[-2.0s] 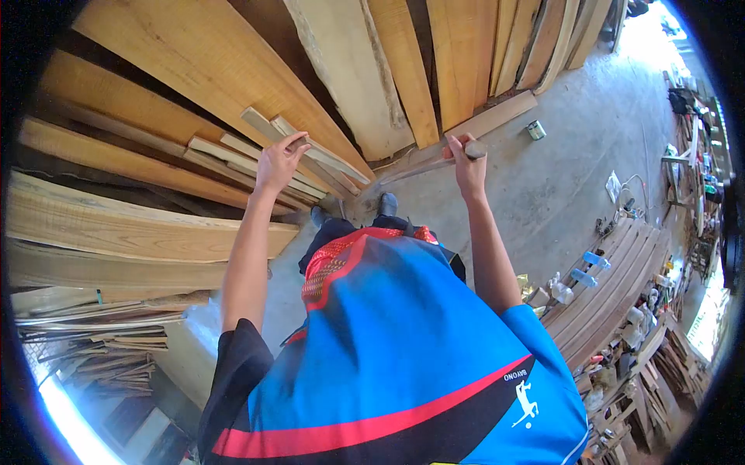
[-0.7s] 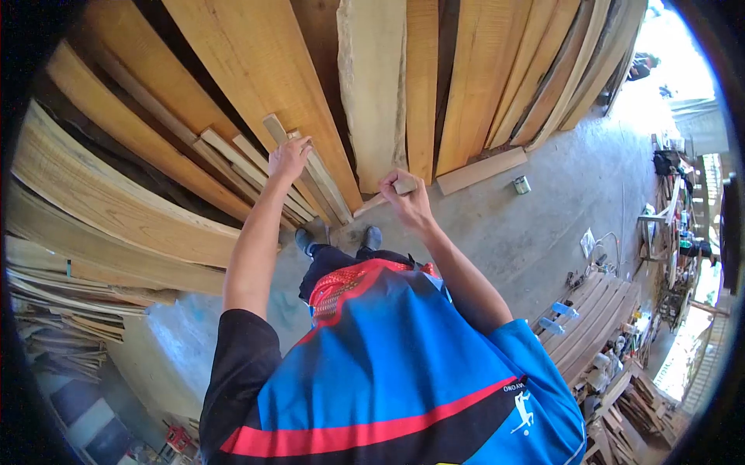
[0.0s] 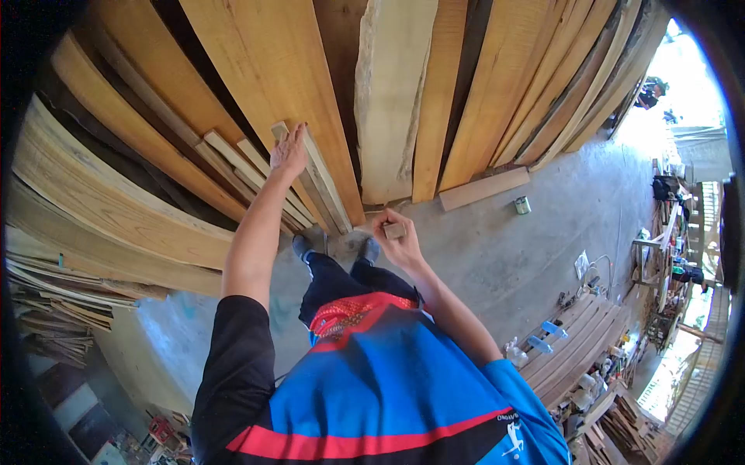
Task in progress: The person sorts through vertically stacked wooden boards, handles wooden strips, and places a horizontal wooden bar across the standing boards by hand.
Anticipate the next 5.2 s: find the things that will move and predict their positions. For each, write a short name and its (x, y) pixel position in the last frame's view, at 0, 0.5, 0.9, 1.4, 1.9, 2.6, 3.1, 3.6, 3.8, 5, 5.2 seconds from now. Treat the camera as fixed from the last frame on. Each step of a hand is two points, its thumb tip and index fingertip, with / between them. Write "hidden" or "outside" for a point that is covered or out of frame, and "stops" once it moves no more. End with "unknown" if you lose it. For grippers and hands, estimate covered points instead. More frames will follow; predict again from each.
long brown wooden bar: (380, 229) (380, 222) (365, 210) (344, 207) (367, 223) (399, 194) (427, 207) (432, 226) (433, 230) (398, 237) (390, 236)
tan wooden strip: (240, 185) (240, 185) (240, 185) (240, 185) (242, 197) (269, 243) (284, 252) (333, 228) (340, 218) (329, 196) (334, 191)
left hand: (300, 149)/(302, 123) (300, 139)/(297, 113) (281, 148)/(272, 129) (205, 160)/(189, 142) (203, 164)/(197, 156) (270, 247)/(264, 234) (261, 279)/(254, 260) (334, 241)/(333, 225) (344, 232)/(344, 217) (321, 175)/(318, 148) (319, 171)/(316, 141)
right hand: (375, 231)/(380, 230) (386, 220)/(389, 221) (376, 205)/(377, 207) (393, 191)/(394, 195) (417, 221)/(420, 224) (421, 169)/(423, 172) (450, 190)/(453, 193) (441, 212)/(445, 214) (441, 221)/(445, 222) (397, 230)/(401, 229) (390, 230)/(395, 230)

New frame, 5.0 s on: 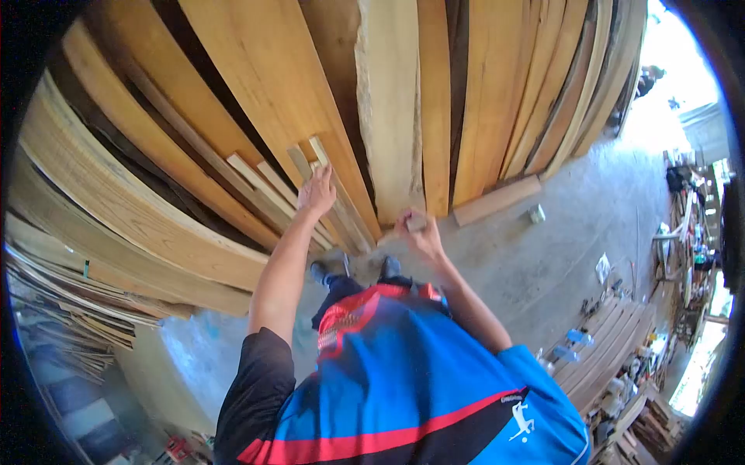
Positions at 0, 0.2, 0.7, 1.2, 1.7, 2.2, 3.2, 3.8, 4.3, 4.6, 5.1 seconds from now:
long brown wooden bar: (398, 231) (392, 232) (386, 206) (397, 199) (386, 199) (351, 206) (405, 227) (430, 211) (446, 217) stops
tan wooden strip: (343, 212) (347, 207) (348, 193) (349, 187) stops
thick cream wooden strip: (272, 196) (272, 196) (272, 196) (272, 196) (272, 196) (272, 196) (281, 214) (292, 232) (318, 244) (329, 244) (329, 244)
left hand: (331, 186)/(327, 162) (330, 182)/(325, 157) (326, 154)/(326, 137) (327, 149)/(324, 129) (313, 227)/(308, 225) (237, 202)/(228, 199) (246, 192)/(243, 182) (273, 228)/(267, 216) (301, 236)/(297, 222) (315, 238)/(312, 226) (317, 237)/(312, 226)
right hand: (397, 225)/(401, 225) (391, 226)/(396, 225) (377, 206)/(383, 204) (402, 197)/(407, 198) (402, 181)/(405, 180) (377, 183)/(379, 185) (458, 222)/(456, 226) (472, 187)/(470, 191) (477, 200)/(476, 205) stops

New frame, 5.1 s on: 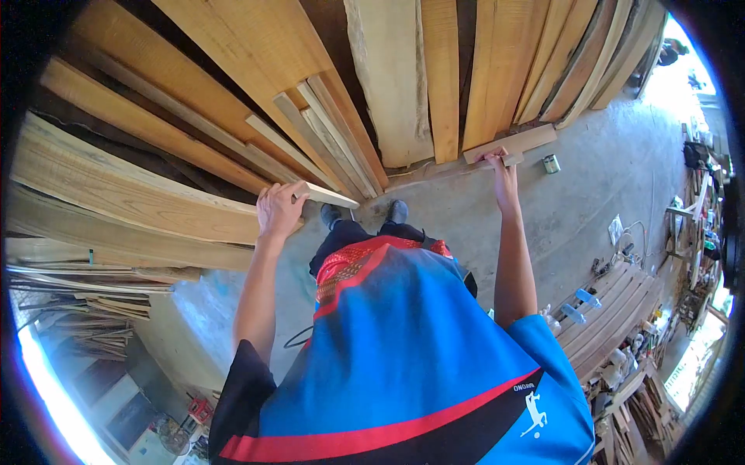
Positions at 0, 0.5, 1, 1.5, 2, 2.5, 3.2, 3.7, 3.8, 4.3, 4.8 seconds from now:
long brown wooden bar: (452, 173) (448, 170) (433, 173) (421, 167) (424, 164) (409, 172) (403, 202) (451, 170) (455, 166) (473, 170) (472, 177)
thick cream wooden strip: (326, 196) (319, 177) (308, 153) stops
short pale wooden strip: (292, 152) (292, 152) (292, 152) (292, 152) (292, 152) (292, 152) (280, 152) (296, 198) (297, 200) (328, 200) (365, 185)
left hand: (306, 195)/(300, 183) (289, 159)/(285, 147) (270, 122)/(265, 107) (264, 114)/(260, 106) (266, 153)/(261, 144) (249, 136)/(244, 126) (253, 131)/(248, 124) (280, 201)/(276, 195) (280, 204)/(275, 196) (321, 200)/(309, 190) (343, 192)/(330, 181)
right hand: (490, 156)/(489, 161) (486, 154)/(486, 159) (492, 161)/(492, 164) (481, 152)/(482, 154) (477, 144)/(477, 148) (476, 158)/(469, 162) (471, 222)/(465, 222) (518, 160)/(512, 161) (520, 152)/(515, 153) (525, 154)/(519, 152) (492, 165)/(487, 169)

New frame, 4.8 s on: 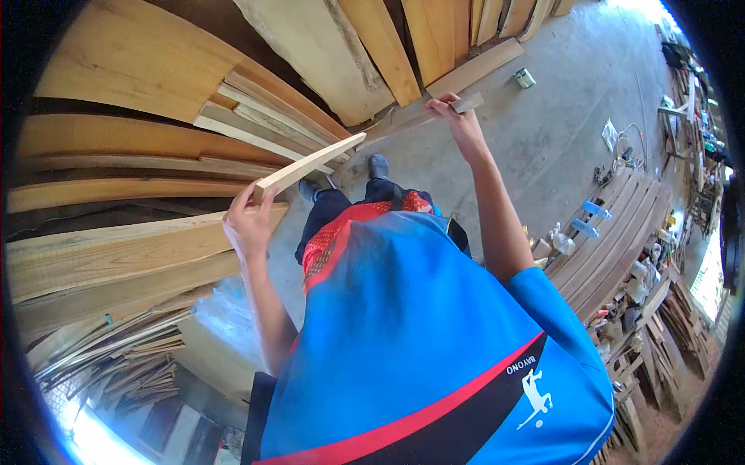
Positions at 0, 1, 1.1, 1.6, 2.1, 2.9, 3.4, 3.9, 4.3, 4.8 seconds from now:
long brown wooden bar: (417, 121) (432, 126) (430, 126) (393, 127) (402, 126) (374, 131) (326, 132) (279, 150) (320, 156) (361, 157)
short pale wooden strip: (310, 164) (324, 136) (323, 135) (315, 123) (306, 111) stops
left hand: (274, 189)/(260, 181) (313, 136)/(307, 127) (310, 130)/(303, 124) (275, 97)/(270, 88) (265, 89)/(260, 76) (285, 149)/(280, 138) (239, 235)/(232, 235) (206, 184)/(195, 188) (208, 162)/(194, 158) (221, 176)/(210, 168)
right hand: (437, 101)/(433, 107) (462, 115)/(466, 117) (464, 115)/(466, 116) (451, 110)/(457, 112) (472, 116)/(475, 117) (427, 104)/(433, 106) (330, 98)/(335, 100) (291, 129)/(292, 131) (363, 157)/(365, 160) (423, 160)/(421, 164)

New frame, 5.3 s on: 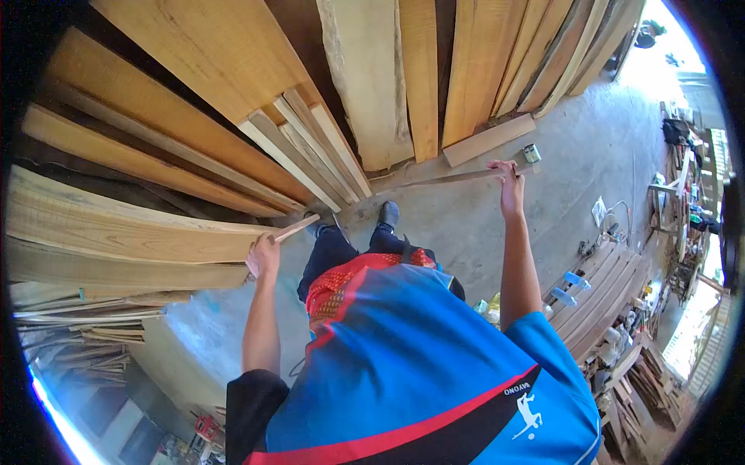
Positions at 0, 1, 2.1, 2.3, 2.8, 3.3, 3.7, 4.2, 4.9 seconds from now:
long brown wooden bar: (456, 178) (488, 181) (476, 179) (480, 180) (484, 177) (479, 175) (465, 165) (460, 165) (461, 175)
short thin wooden stick: (293, 229) (373, 210) (369, 185) (369, 178) (364, 175) (356, 169) (355, 163) (355, 156) (354, 155)
left hand: (275, 240)/(271, 234) (371, 219)/(365, 210) (373, 183)/(366, 176) (372, 176)/(367, 169) (365, 165)/(360, 162) (348, 150)/(343, 150) (347, 135)/(341, 134) (342, 123)/(338, 121) (357, 130)/(349, 121)
right hand: (503, 165)/(497, 167) (524, 175)/(523, 179) (522, 175)/(520, 178) (522, 175)/(521, 179) (523, 175)/(521, 178) (521, 174)/(522, 177) (491, 168)/(491, 172) (482, 167)/(483, 173) (486, 178)/(486, 183)

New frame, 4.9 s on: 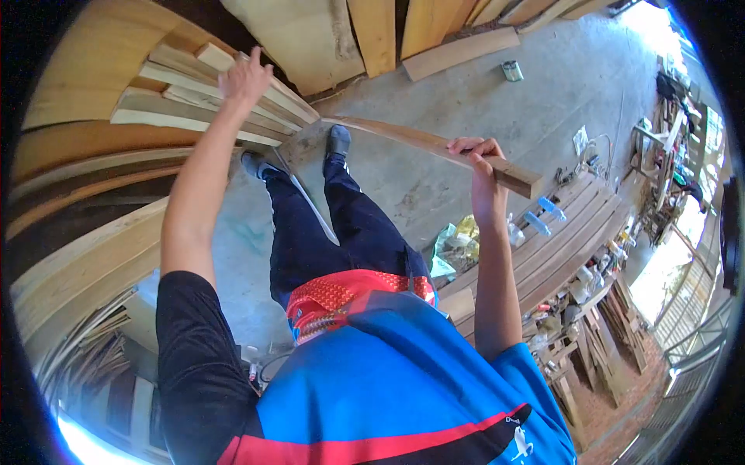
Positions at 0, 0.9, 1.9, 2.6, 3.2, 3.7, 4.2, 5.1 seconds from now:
long brown wooden bar: (428, 143) (381, 195) (251, 203) (161, 227) (117, 188) (152, 164) (120, 148) (197, 62)
left hand: (267, 66)/(255, 55) (205, 278)/(195, 263) (201, 297)/(195, 286) (188, 295)/(184, 285) (138, 279)/(136, 269) (127, 276)/(127, 267) (140, 272)/(140, 263) (197, 299)/(194, 290)
right hand: (473, 156)/(470, 159) (433, 177)/(433, 176) (225, 174)/(251, 178) (121, 202)/(145, 199) (86, 147)/(100, 148) (130, 107)/(140, 106) (90, 101)/(111, 98) (160, 29)/(187, 23)

